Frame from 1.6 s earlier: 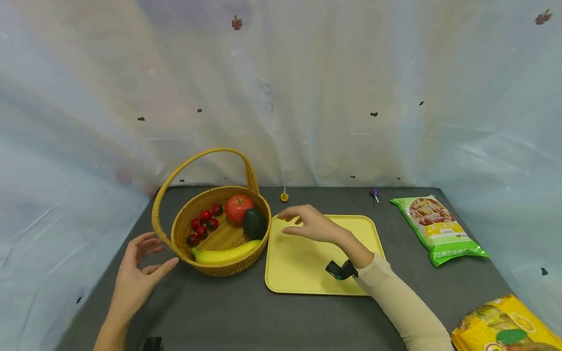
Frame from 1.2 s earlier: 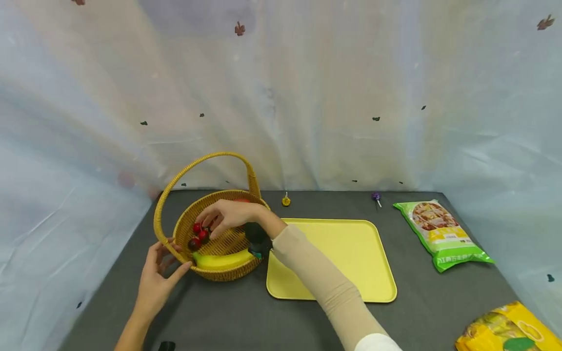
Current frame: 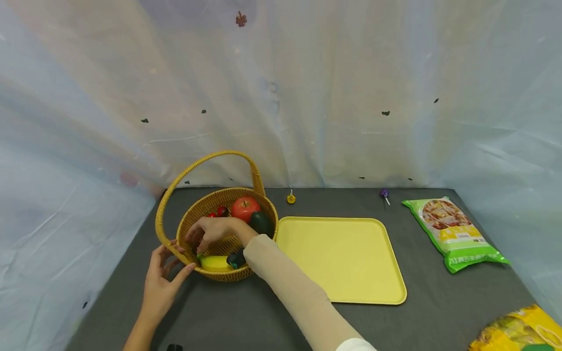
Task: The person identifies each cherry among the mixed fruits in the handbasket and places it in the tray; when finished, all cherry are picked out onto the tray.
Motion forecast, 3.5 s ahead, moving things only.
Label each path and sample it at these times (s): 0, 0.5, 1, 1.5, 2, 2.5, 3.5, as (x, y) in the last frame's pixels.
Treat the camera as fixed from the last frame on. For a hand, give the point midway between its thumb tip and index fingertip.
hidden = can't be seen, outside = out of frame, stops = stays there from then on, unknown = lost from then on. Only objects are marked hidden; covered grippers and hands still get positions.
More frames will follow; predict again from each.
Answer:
dark red cherry: hidden (194, 248) (201, 241) (282, 213) (290, 226) (288, 229) hidden
right hand: (185, 249) (187, 252) (191, 241) (273, 212) (283, 224) (279, 227) (220, 207)

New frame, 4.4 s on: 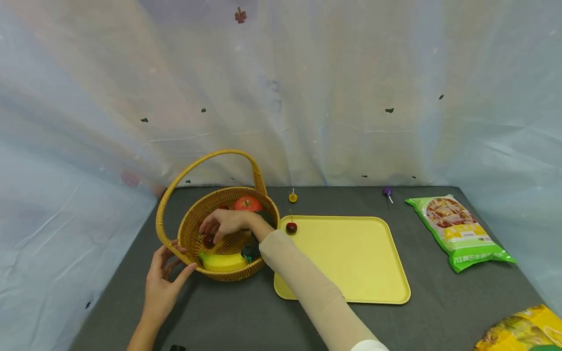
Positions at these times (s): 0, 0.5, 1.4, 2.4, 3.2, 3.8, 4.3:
dark red cherry: (208, 241) (209, 249) (265, 211) (315, 224) stops
right hand: (201, 239) (203, 252) (258, 215) (309, 225) (310, 227) (297, 209) (210, 211)

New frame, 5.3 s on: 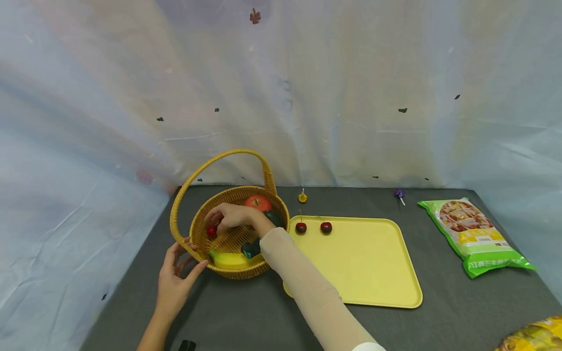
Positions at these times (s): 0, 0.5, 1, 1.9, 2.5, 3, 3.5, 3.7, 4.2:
red cherry: (212, 231) (208, 245) (207, 247) (295, 214) (343, 225) stops
right hand: (206, 230) (203, 246) (199, 250) (285, 218) (337, 228) (338, 230) (338, 228) (332, 215) (246, 204)

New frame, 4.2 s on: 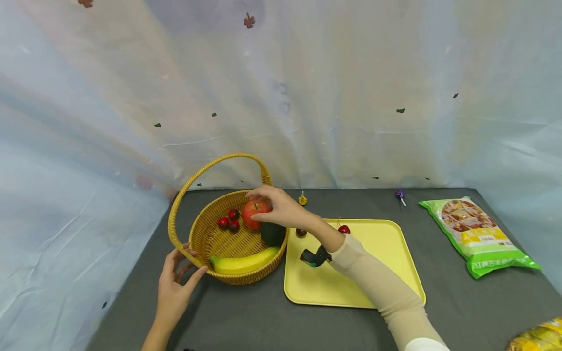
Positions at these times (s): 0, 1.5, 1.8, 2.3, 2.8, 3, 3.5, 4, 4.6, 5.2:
dark red cherry: (234, 226) (227, 246) (228, 237) (231, 221) (308, 199) (335, 200) (367, 217) (368, 224) (365, 231) (365, 231)
right hand: (244, 208) (219, 249) (220, 254) (224, 230) (300, 202) (328, 203) (361, 218) (360, 228) (360, 222) (296, 205)

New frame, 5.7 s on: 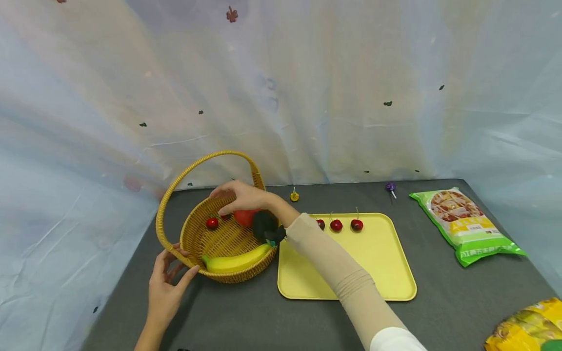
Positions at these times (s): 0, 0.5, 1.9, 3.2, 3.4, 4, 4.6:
red cherry: (212, 223) hidden (217, 225) (306, 247) (308, 249) (312, 249) (314, 249)
right hand: (210, 205) (195, 222) (208, 229) (299, 254) (300, 255) (302, 253) (300, 242)

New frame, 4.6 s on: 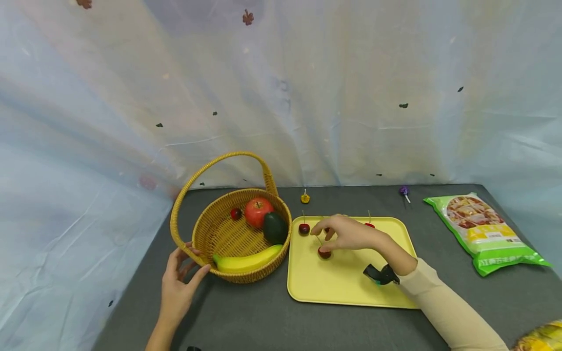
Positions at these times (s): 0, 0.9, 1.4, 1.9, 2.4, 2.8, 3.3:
red cherry: (235, 214) hidden hidden hidden hidden (235, 217) (338, 221)
right hand: (311, 244) (207, 206) (209, 211) (211, 223) (216, 232) (227, 221) (323, 223)

